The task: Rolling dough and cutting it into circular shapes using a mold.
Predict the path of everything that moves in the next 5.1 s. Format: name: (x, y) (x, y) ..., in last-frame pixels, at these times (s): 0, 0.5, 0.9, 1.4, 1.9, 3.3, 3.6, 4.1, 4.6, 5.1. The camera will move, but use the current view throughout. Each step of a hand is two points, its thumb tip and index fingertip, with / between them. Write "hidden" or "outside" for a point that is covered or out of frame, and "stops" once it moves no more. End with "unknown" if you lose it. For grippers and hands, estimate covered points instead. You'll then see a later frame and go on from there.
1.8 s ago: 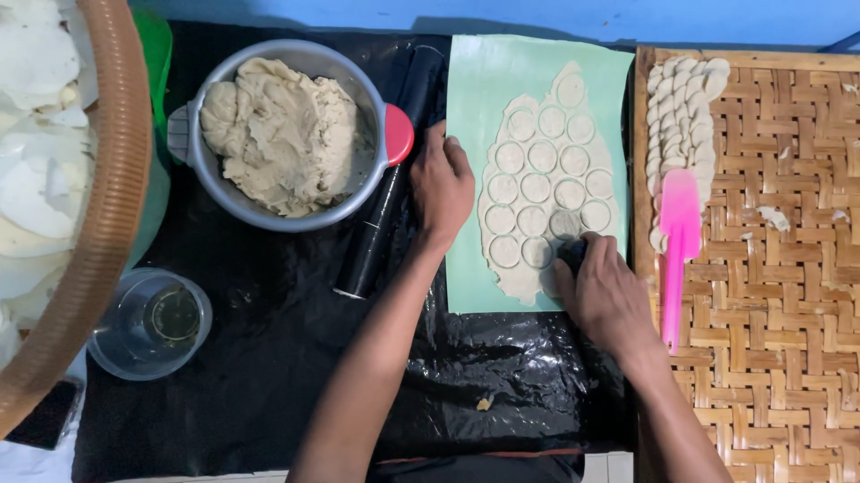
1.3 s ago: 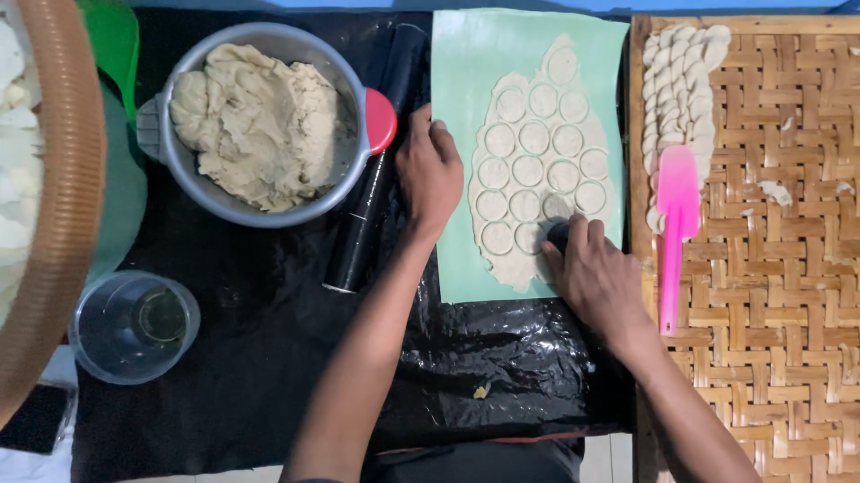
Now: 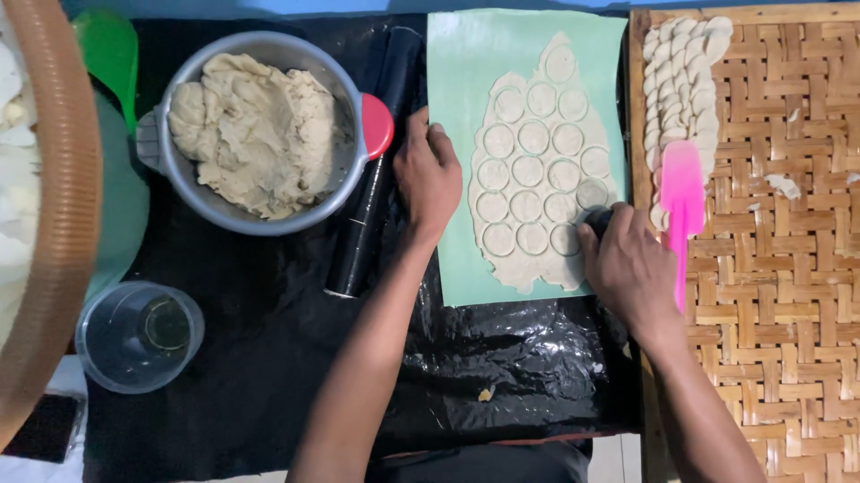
black round dough mold: (598, 223) (592, 222) (603, 220) (517, 252) (513, 258) (600, 274) (565, 266) (551, 263) (552, 264) (725, 262)
left hand: (436, 126)/(437, 107) (434, 125)/(434, 105) (428, 126)/(425, 105) (423, 128)/(417, 108) (422, 129)/(420, 110) (429, 164)/(425, 132) (430, 165)/(424, 132) (430, 166)/(423, 131) (432, 166)/(425, 131) (429, 168)/(428, 144)
right hand: (580, 227)/(617, 222) (577, 228)/(612, 222) (587, 221)/(621, 205) (506, 268)/(532, 240) (500, 270)/(528, 239) (580, 287)/(617, 250) (543, 280)/(577, 256) (535, 270)/(577, 253) (531, 275)/(569, 257) (701, 257)/(737, 261)

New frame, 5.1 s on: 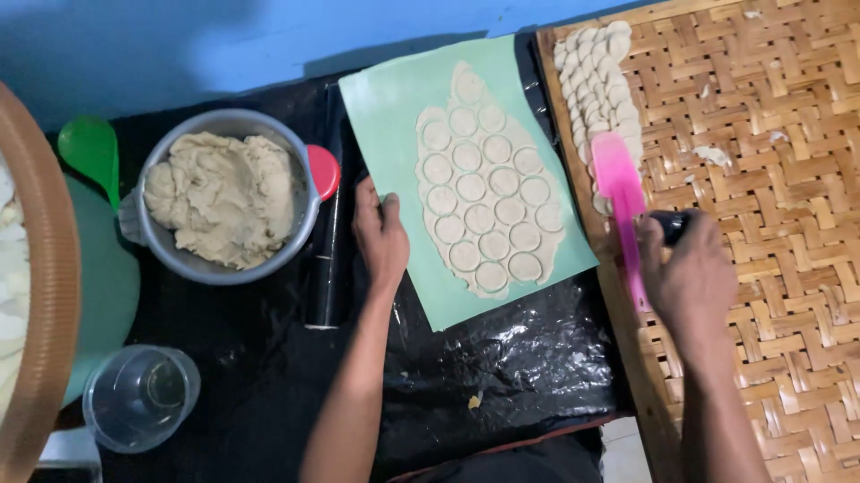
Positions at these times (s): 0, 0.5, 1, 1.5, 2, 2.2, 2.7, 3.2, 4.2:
black round dough mold: (669, 225) (704, 254) stops
pink spatula: (622, 195) (625, 203) (625, 196) (536, 205) (531, 206) (526, 208) (583, 181) (656, 114) (610, 153)
round dough disc: (466, 157) (466, 157) (466, 157) (466, 157) (466, 157) (478, 178) (548, 140) (624, 73) (629, 70)
left hand: (392, 197)/(386, 176) (380, 184)/(383, 173) (392, 187)/(387, 173) (397, 189)/(392, 179) (396, 190)/(398, 183) (397, 192)/(397, 181) (374, 191)/(389, 178) (386, 195)/(402, 201) (391, 194)/(405, 205)
right hand: (648, 225)/(684, 222) (620, 254)/(643, 242) (629, 252)/(653, 238) (557, 257)/(563, 231) (553, 257)/(560, 230) (547, 249)/(556, 232) (606, 237)/(599, 234) (674, 155)/(683, 152) (643, 192)/(655, 185)

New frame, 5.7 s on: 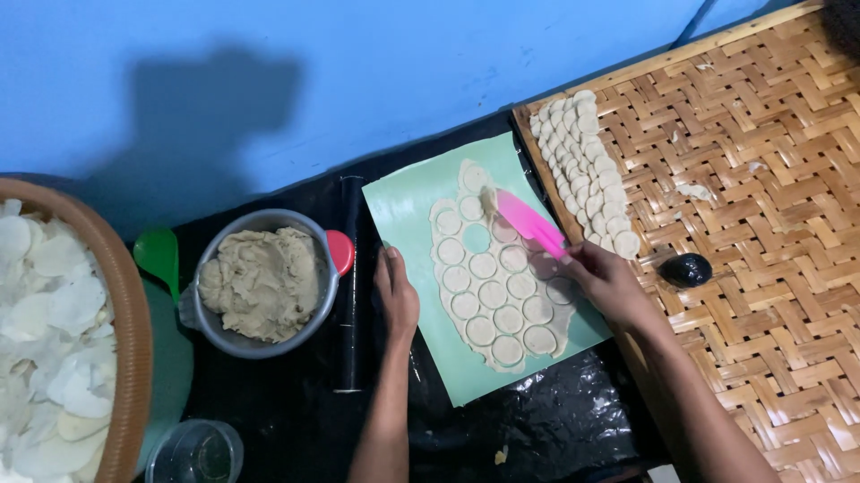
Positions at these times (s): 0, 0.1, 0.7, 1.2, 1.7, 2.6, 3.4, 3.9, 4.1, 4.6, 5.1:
pink spatula: (535, 227) (535, 224) (646, 159) (645, 159) (638, 150) (569, 216) (562, 242) (551, 247) (546, 246) (597, 202) (651, 161)
round dough disc: (489, 200) (485, 193) (604, 124) (601, 129) (592, 120) stops
round dough disc: (504, 231) (504, 231) (504, 231) (504, 231) (504, 231) (504, 231) (504, 231) (505, 226) (499, 223) (551, 171) (607, 132)
right hand: (563, 262)/(562, 259) (564, 261)/(560, 263) (665, 199)/(675, 194) (664, 191)/(672, 190) (659, 185)/(668, 184) (595, 255)/(605, 250) (587, 280)/(595, 266) (583, 280)/(587, 268) (577, 283)/(574, 279) (625, 249)/(618, 253) (673, 197)/(681, 196)

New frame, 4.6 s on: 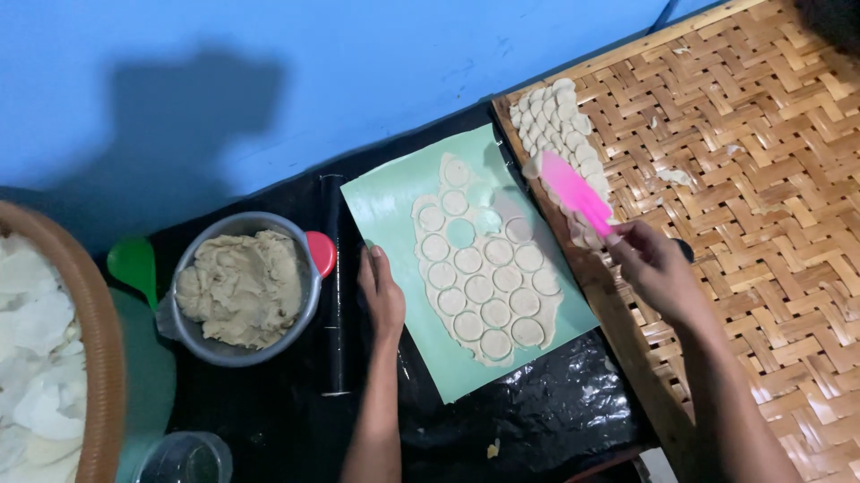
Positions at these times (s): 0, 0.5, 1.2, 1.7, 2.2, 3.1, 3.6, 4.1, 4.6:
pink spatula: (580, 196) (632, 153) (662, 155) (583, 239) (576, 244) (627, 191) (640, 167) (654, 173) (577, 237)
round dough disc: (533, 166) (588, 125) (586, 133) stops
round dough disc: (519, 229) (519, 229) (519, 229) (519, 229) (519, 229) (584, 159) (597, 140) stops
right hand: (609, 242)/(603, 246) (655, 188)/(664, 186) (673, 192)/(692, 180) (610, 276)/(621, 262) (602, 278)/(614, 267) (649, 238)/(647, 239) (663, 204)/(669, 201) (666, 207)/(681, 204) (603, 276)/(615, 260)

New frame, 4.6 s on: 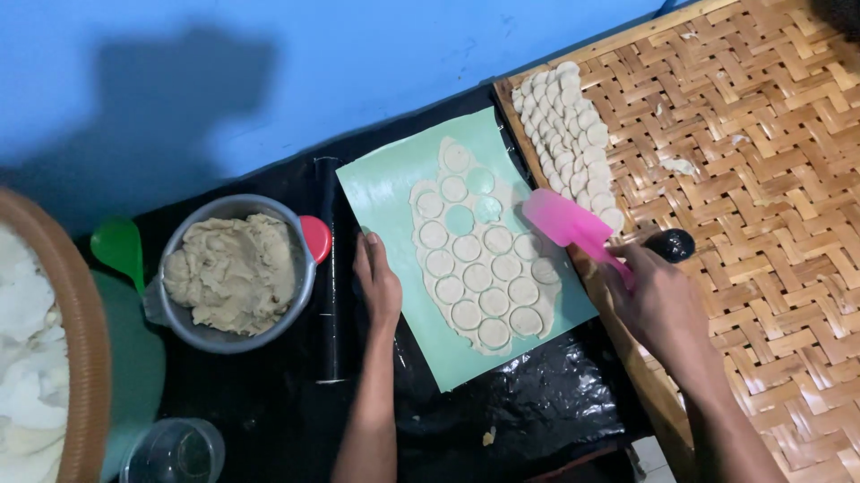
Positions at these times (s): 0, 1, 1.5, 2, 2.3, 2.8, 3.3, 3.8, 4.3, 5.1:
pink spatula: (576, 229) (584, 265) (571, 252) (659, 169) (643, 169) (657, 175) (624, 215) (569, 256) (566, 255) (545, 256)
light green plastic mat: (466, 247) (466, 247) (466, 247) (466, 247) (466, 247) (467, 250) (472, 233) stops
round dough disc: (528, 246) (528, 246) (523, 228) (621, 135) (598, 142) (604, 147) stops
left hand: (372, 237)/(387, 231) (368, 235)/(382, 229) (366, 236)/(382, 234) (356, 237)/(370, 226) (357, 238)/(371, 225) (358, 236)/(372, 225) (364, 219)/(376, 208) (367, 205)/(381, 191) stops
right hand: (603, 269)/(614, 253) (611, 301)/(622, 285) (609, 294)/(604, 280) (675, 214)/(690, 208) (662, 207)/(675, 204) (665, 209)/(681, 205) (646, 258)/(656, 246) (593, 304)/(601, 283) (589, 296)/(597, 280) (578, 299)/(575, 290)

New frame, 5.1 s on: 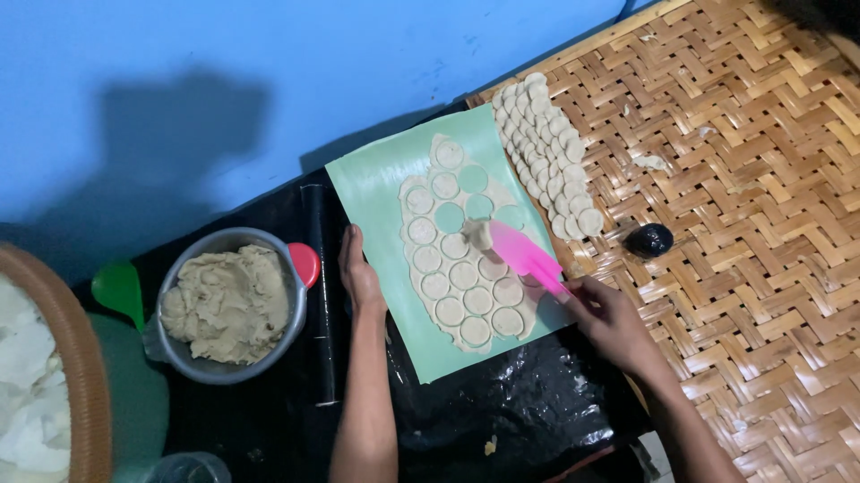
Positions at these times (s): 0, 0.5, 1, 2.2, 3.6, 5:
pink spatula: (529, 259) (611, 196) (622, 195) (511, 254) (512, 245) (601, 211)
round dough disc: (480, 235) (586, 159) (587, 160) (581, 156) stops
round dough disc: (454, 246) (454, 246) (454, 246) (454, 246) (459, 219) (589, 165)
right hand: (565, 299)/(563, 290) (616, 242)/(626, 235) (625, 238)/(636, 232) (541, 296)/(541, 273) (545, 291)/(538, 285) (623, 261)/(632, 233)

